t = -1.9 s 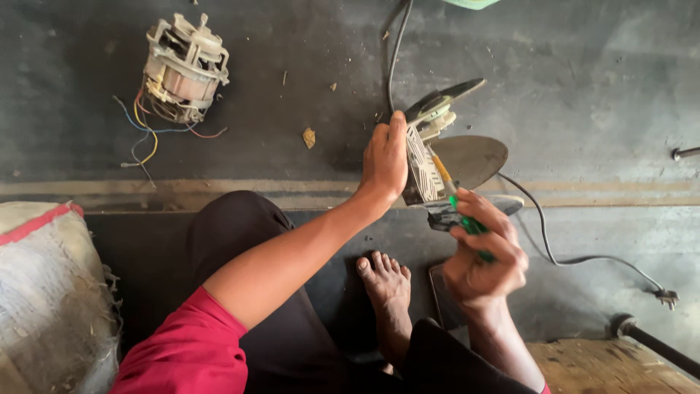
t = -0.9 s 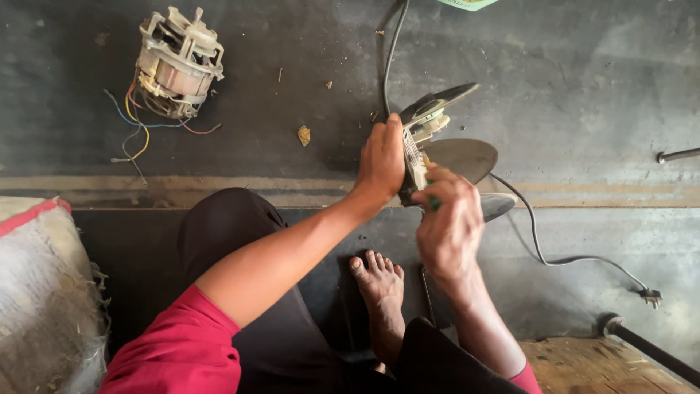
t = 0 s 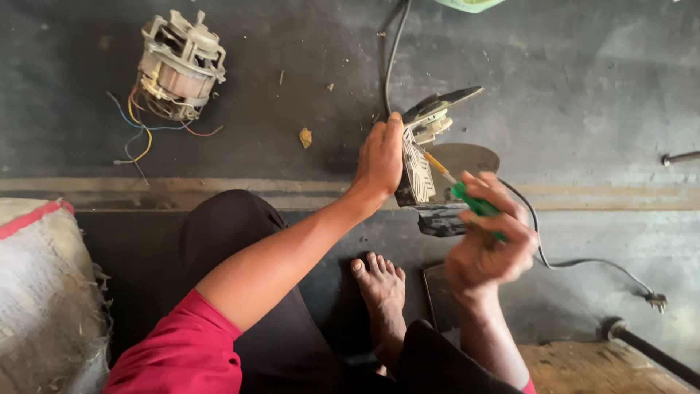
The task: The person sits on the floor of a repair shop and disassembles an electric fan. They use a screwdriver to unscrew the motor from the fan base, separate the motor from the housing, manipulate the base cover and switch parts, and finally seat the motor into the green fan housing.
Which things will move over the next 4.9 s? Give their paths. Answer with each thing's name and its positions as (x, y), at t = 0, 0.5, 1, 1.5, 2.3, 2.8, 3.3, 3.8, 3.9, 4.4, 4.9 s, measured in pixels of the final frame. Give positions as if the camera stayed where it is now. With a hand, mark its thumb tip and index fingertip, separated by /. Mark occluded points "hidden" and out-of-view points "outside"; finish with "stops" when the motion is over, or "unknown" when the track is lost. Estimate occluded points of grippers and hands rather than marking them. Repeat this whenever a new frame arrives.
grey vented base cover: (427, 164) (423, 165) (419, 168) (411, 170) (394, 150) (395, 155) (391, 155) stops
green-handled screwdriver: (457, 188) (446, 184) (523, 205) (526, 159) (531, 94) stops
left hand: (394, 116)/(398, 140) (401, 111)/(401, 135) (399, 98)/(408, 126) (406, 116)/(404, 122) (371, 90)/(366, 97) (371, 95)/(366, 105) stops
right hand: (478, 199)/(490, 217) (453, 186)/(458, 196) (546, 239)/(576, 255) (511, 178)/(502, 160) (459, 47)/(466, 34) (500, 88)/(489, 74) (468, 133)/(464, 113) (465, 129)/(464, 108) (466, 128)/(465, 109) (469, 132)/(474, 113) (464, 129)/(464, 112)

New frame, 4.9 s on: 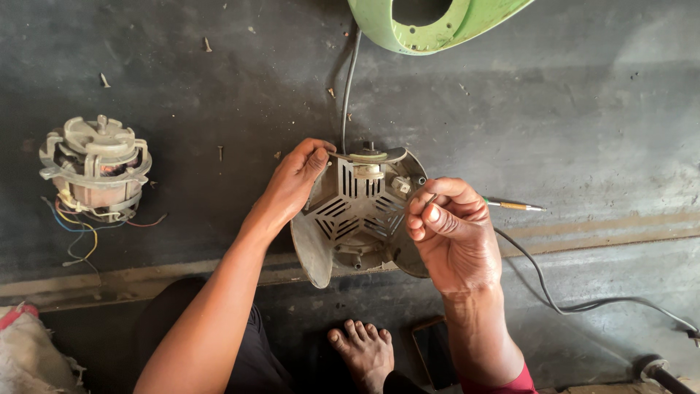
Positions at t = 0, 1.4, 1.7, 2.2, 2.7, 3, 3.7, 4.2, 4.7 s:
grey vented base cover: (361, 213) (359, 213) (361, 214) (363, 213) (367, 215) (368, 213) (370, 207) (384, 162) (288, 121)
green plastic housing: (427, 22) (427, 22) (427, 22) (427, 22) (427, 22) outside (552, 118) (562, 108) (562, 108)
small dark screw: (431, 199) (412, 197) (426, 195) hidden hidden hidden hidden hidden hidden
left hand: (328, 152)/(335, 154) (327, 151)/(334, 153) (328, 151)/(333, 152) (329, 151)/(334, 154) (329, 151)/(333, 152) (329, 152)/(333, 152) (333, 139)/(331, 141) (299, 123)/(291, 148) (268, 164)/(269, 169)
right hand: (432, 209)/(432, 187) (420, 208)/(415, 186) (440, 196)/(436, 182) (514, 171)/(521, 157) (426, 79)/(418, 38) (392, 52)/(403, 34) (504, 189)/(509, 179) (476, 309)/(516, 286) (473, 313)/(510, 287)

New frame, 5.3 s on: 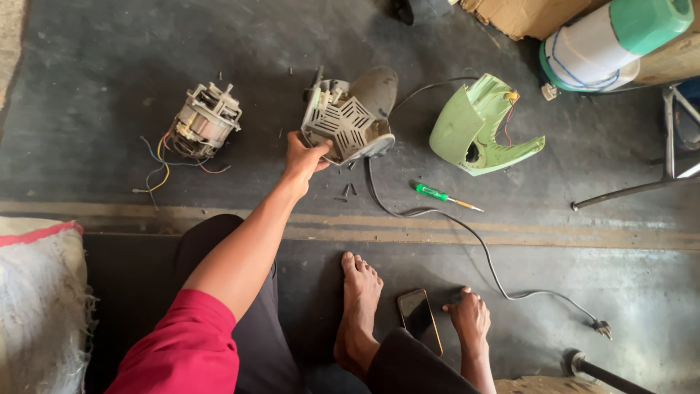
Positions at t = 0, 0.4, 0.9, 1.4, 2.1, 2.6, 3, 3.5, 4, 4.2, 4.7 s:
grey vented base cover: (347, 118) (337, 121) (320, 71) (325, 74) stops
green-handled screwdriver: (447, 198) (447, 198) (447, 198) (447, 198) (447, 198) (447, 198) (447, 198) (447, 198) (455, 200) (456, 207) (480, 218)
green plastic housing: (479, 128) (479, 128) (479, 128) (479, 128) (514, 122) (476, 127) (412, 144) (394, 145) (400, 132) stops
left hand: (339, 131)/(313, 123) (316, 128)/(318, 135) (319, 110)/(314, 103) (323, 167)/(294, 137) (365, 214)/(369, 156) (343, 182)/(341, 187) (322, 185)/(323, 188) (336, 199)/(325, 182) (334, 180)/(331, 166) (309, 128)/(306, 127) (244, 140)/(191, 70)
right hand: (442, 303)/(462, 289) (444, 303)/(466, 285) (442, 297)/(461, 293) (445, 173)/(468, 146) (567, 155)/(545, 150) (523, 184)/(502, 194) (444, 201)/(429, 207) (416, 207)/(395, 204) (424, 206)/(434, 187) (426, 210)/(444, 197) (448, 223)/(478, 213)

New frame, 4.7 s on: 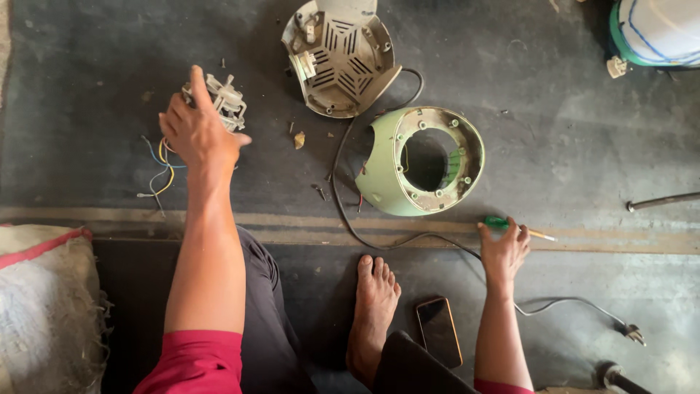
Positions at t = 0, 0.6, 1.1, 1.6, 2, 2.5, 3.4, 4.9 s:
green-handled screwdriver: (516, 228) (509, 226) (471, 219) stops
electric motor with wires: (217, 112) (247, 91) (323, 124) (439, 216) (496, 237) (528, 229) (489, 230) (502, 180)
left hand: (252, 135)/(188, 60) (266, 95)/(179, 55) (292, 114)/(295, 77) (454, 257)/(480, 269) (457, 251)/(462, 240) (381, 170)/(381, 129) (393, 183)/(424, 168) (405, 178)/(404, 167)
right hand: (476, 222)/(512, 212) (465, 230)/(499, 223) (486, 219)/(506, 199) (418, 287)/(490, 202) (454, 280)/(551, 267) (492, 260)/(594, 247) (457, 258)/(527, 223) (469, 197)/(527, 157)

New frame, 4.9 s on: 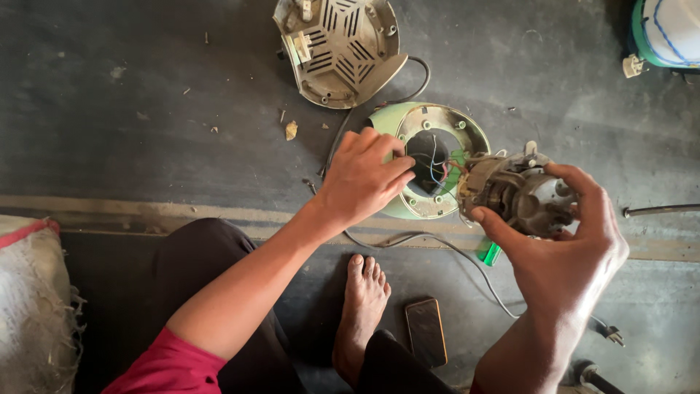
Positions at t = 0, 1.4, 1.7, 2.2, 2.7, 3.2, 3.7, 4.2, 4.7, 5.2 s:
electric motor with wires: (520, 197) (491, 195) (488, 191) (483, 188) (482, 186) (487, 181) (460, 168) (443, 166) (437, 160) (432, 161)
left hand: (408, 180)/(408, 168) (419, 177)/(429, 158) (411, 176)/(417, 158) (418, 176)/(435, 154) (416, 179)/(410, 176) (403, 143)/(405, 115) (401, 140)/(400, 119) (404, 146)/(407, 123) stops
right hand: (480, 210)/(550, 172) (457, 210)/(514, 171) (455, 210)/(513, 167) (452, 211)/(506, 164) (448, 209)/(504, 159) (450, 198)/(507, 151) (432, 192)/(478, 140) (416, 193)/(454, 145) (412, 181)/(451, 140) (407, 180)/(443, 139)

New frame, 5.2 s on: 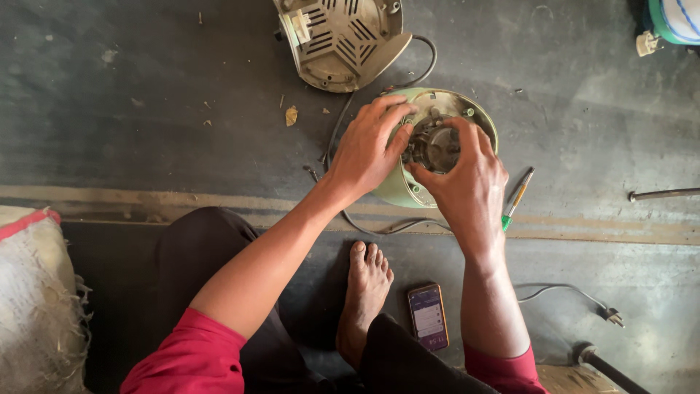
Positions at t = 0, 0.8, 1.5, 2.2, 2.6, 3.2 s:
grey vented base cover: (341, 33) (341, 33) (319, 29) (305, 31) (258, 29) (241, 14)
left hand: (409, 129)/(413, 108) (410, 127)/(399, 100) (268, 68)/(269, 51) (273, 74)/(281, 71) (226, 69)/(239, 72) (332, 93)/(342, 85)
right hand: (410, 166)/(448, 123) (457, 165)/(466, 139) (439, 258)/(463, 231) (435, 264)/(464, 226) (433, 268)/(463, 228) (516, 159)/(531, 139)

